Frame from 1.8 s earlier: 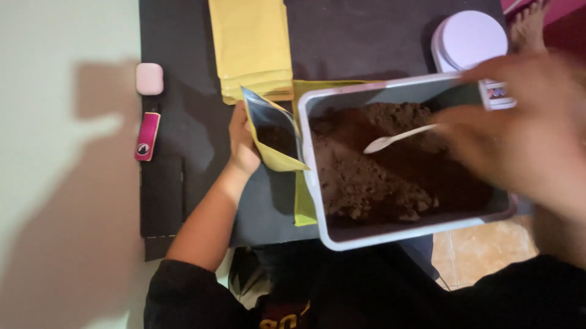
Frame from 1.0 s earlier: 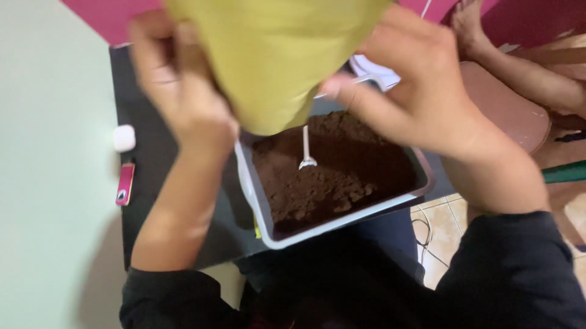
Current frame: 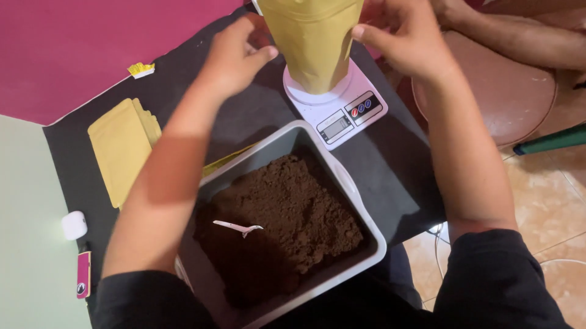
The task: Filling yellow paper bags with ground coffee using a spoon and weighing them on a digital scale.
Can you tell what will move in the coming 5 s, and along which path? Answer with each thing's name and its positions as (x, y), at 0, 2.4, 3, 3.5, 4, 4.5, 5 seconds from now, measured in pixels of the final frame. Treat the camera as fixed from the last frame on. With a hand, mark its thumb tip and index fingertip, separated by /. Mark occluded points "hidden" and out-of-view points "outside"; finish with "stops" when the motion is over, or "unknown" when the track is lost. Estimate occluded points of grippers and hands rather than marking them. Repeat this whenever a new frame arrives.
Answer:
yellow foil-lined paper bag: (313, 38) (65, 237) (143, 243) (144, 249) (137, 245) (135, 232) (152, 204)
white plastic spoon: (237, 228) (237, 228) (237, 228) (231, 228) (149, 271) (140, 232) (132, 199)
left hand: (269, 51)/(270, 34) (112, 261)/(75, 211) (154, 244)/(110, 226) (136, 241)/(109, 229) (147, 241)/(104, 231) (171, 227)/(92, 224) (184, 212)/(108, 199)
right hand: (358, 26)/(357, 18) (42, 205)/(49, 203) (218, 233)/(196, 201) (219, 255)/(217, 243) outside/(124, 328) (109, 263)/(118, 268) (113, 188)/(111, 186)

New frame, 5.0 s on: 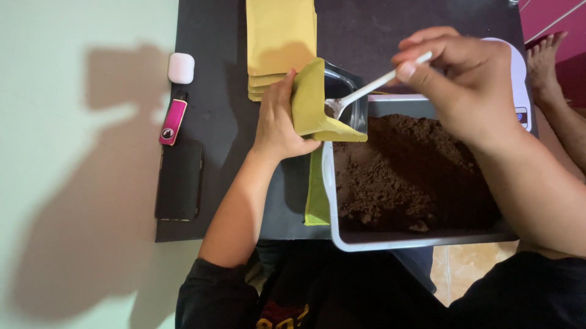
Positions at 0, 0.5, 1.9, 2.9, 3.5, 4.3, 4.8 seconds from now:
yellow foil-lined paper bag: (322, 105) (320, 99) outside (583, 62) (583, 62) (548, 59) (532, 58)
white plastic spoon: (371, 88) (394, 60) (408, 191) stops
gray plastic tub of ground coffee: (421, 172) (421, 172) (421, 172) (421, 172) (421, 172) (400, 175) (416, 182)
left hand: (328, 131)/(291, 74) (322, 129)/(289, 71) outside (509, 75)/outside (338, 120)/(327, 82) (314, 106)/(304, 92) (340, 219)/(314, 173)
right hand: (398, 65)/(400, 62) (450, 19)/(443, 24) outside outside (528, 111)/(521, 116) unknown

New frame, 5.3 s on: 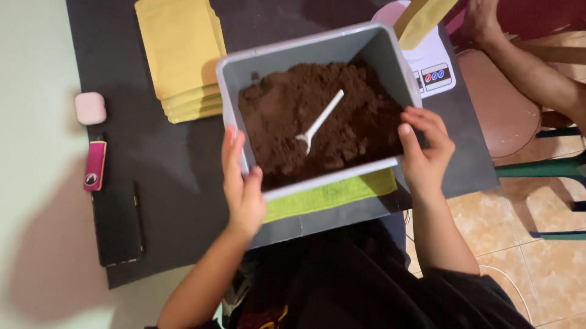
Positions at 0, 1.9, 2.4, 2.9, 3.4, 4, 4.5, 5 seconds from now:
yellow foil-lined paper bag: (423, 20) (423, 20) (359, 25) (248, 34) (178, 116) (193, 112) (185, 113) (227, 148)
white plastic spoon: (319, 122) (319, 122) (319, 122) (319, 122) (319, 122) (304, 121) (335, 106) (307, 139)
gray plastic tub of ground coffee: (319, 111) (317, 94) stops
left hand: (256, 166)/(239, 135) (219, 172)/(195, 139) (234, 241)/(221, 233) outside (328, 265)/(332, 259) (255, 316)/(257, 297) (220, 177)/(139, 92) (231, 160)/(170, 113)
right hand: (402, 127)/(405, 116) (531, 6)/(553, 7) unknown

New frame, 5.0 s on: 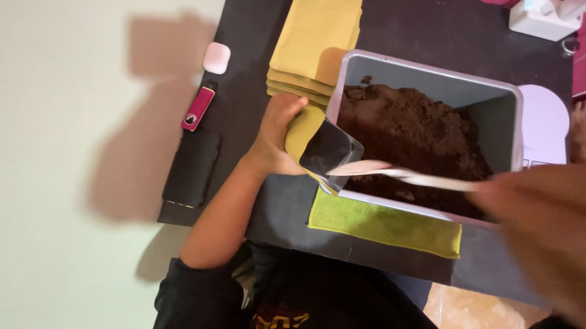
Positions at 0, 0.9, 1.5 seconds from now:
white plastic spoon: (407, 176) (320, 140) (336, 150)
right hand: (503, 190)/(497, 160) (337, 148)/(329, 151) (361, 152)/(350, 151)

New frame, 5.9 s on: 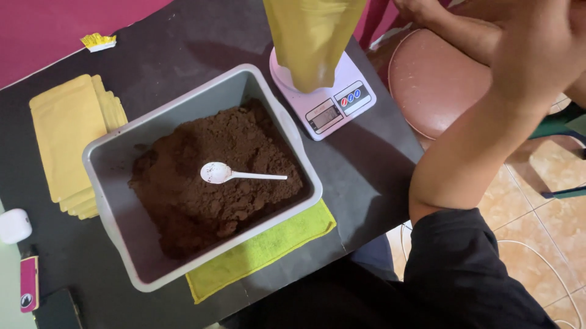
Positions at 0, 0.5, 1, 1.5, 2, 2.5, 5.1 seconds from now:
white plastic spoon: (240, 175) (240, 175) (240, 175) (240, 170) (224, 160) (221, 159) (300, 53)

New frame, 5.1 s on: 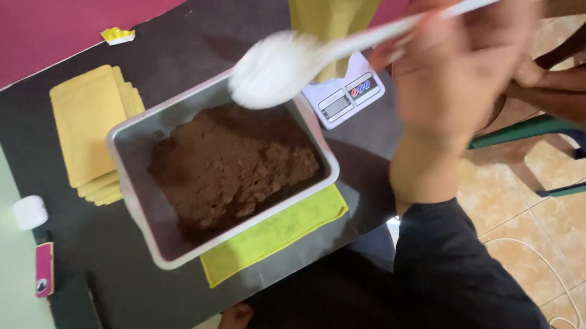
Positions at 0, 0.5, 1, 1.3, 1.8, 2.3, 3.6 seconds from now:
white plastic spoon: (339, 50) (267, 173) (267, 146) (249, 132) (214, 149) (224, 156) outside
right hand: (432, 9)/outside (275, 202)/(278, 208) (275, 159)/(277, 169) (259, 135)/(258, 130) (220, 130)/(221, 127) (229, 134)/(226, 132) outside

